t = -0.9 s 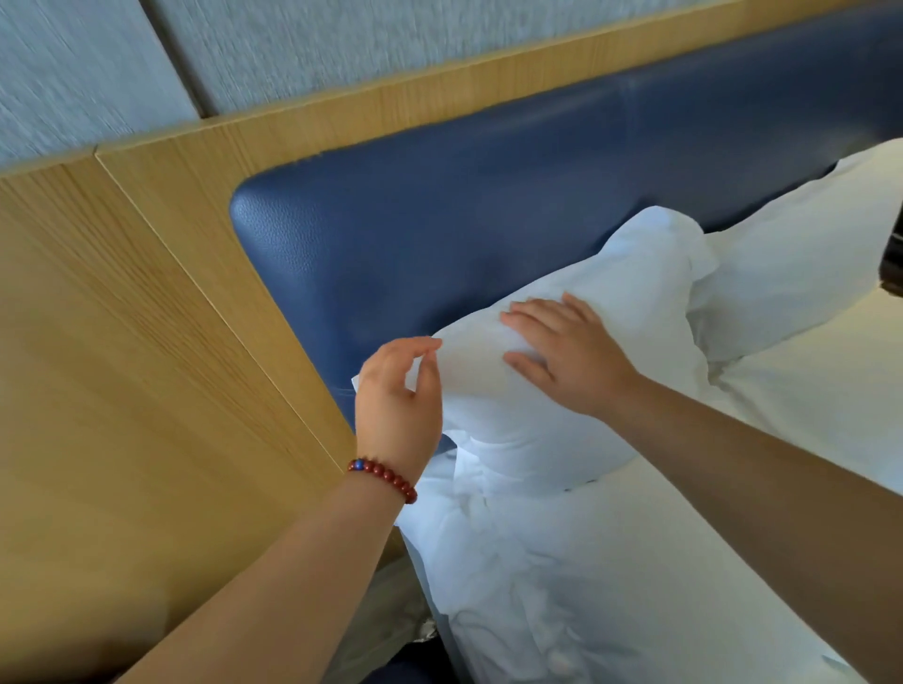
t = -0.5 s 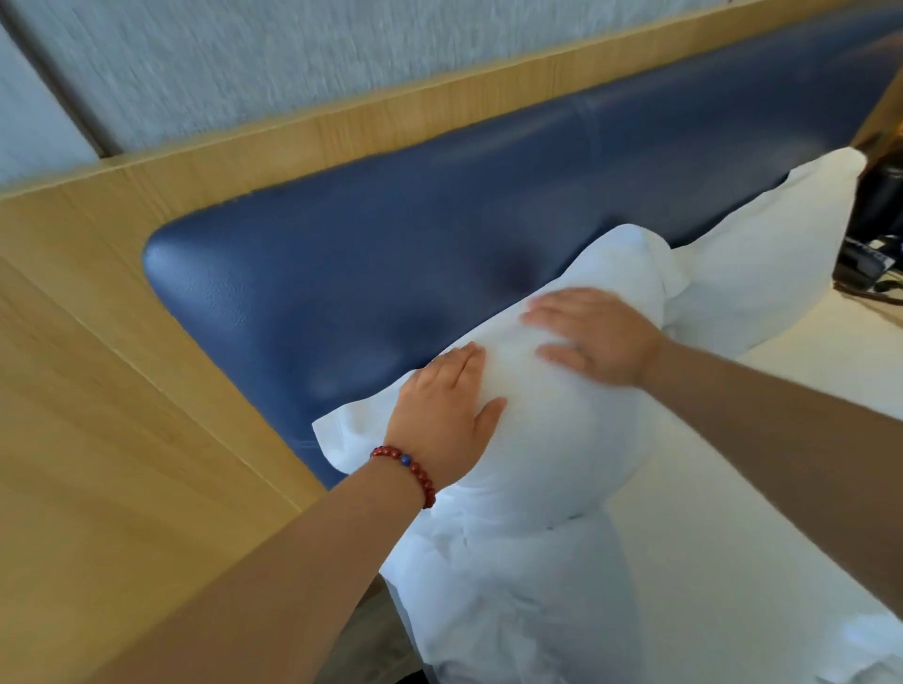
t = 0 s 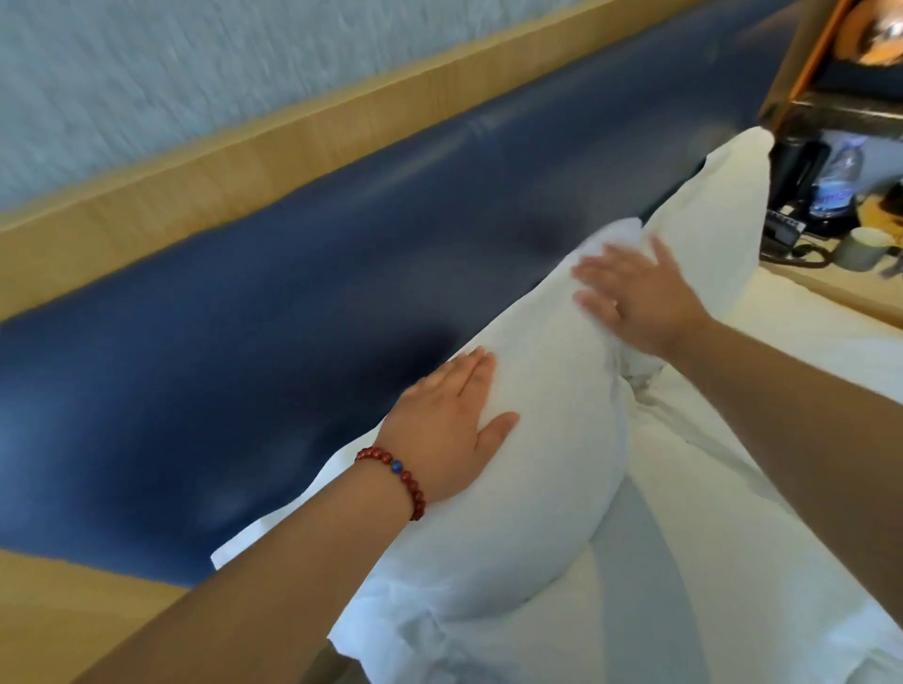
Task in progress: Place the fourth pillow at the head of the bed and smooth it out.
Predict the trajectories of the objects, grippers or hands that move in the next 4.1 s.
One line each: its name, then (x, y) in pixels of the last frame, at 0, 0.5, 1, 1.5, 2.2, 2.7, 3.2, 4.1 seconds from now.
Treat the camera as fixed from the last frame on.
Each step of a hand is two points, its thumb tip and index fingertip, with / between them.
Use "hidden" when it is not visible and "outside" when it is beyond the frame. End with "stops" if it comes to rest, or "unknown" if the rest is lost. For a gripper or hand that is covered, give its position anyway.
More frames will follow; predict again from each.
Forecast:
white pillow: (501, 451) (517, 448) (522, 443) (519, 451) (497, 452) (470, 437) stops
left hand: (510, 409)/(489, 346) (592, 317)/(571, 273) (601, 330)/(584, 272) (585, 339)/(566, 296) (466, 486)/(423, 419) (613, 639)/(611, 565) outside outside
right hand: (578, 288)/(574, 274) (617, 255)/(637, 219) (608, 227)/(605, 250) (568, 302)/(552, 299) (608, 367)/(616, 329) (652, 614)/(669, 562) outside outside

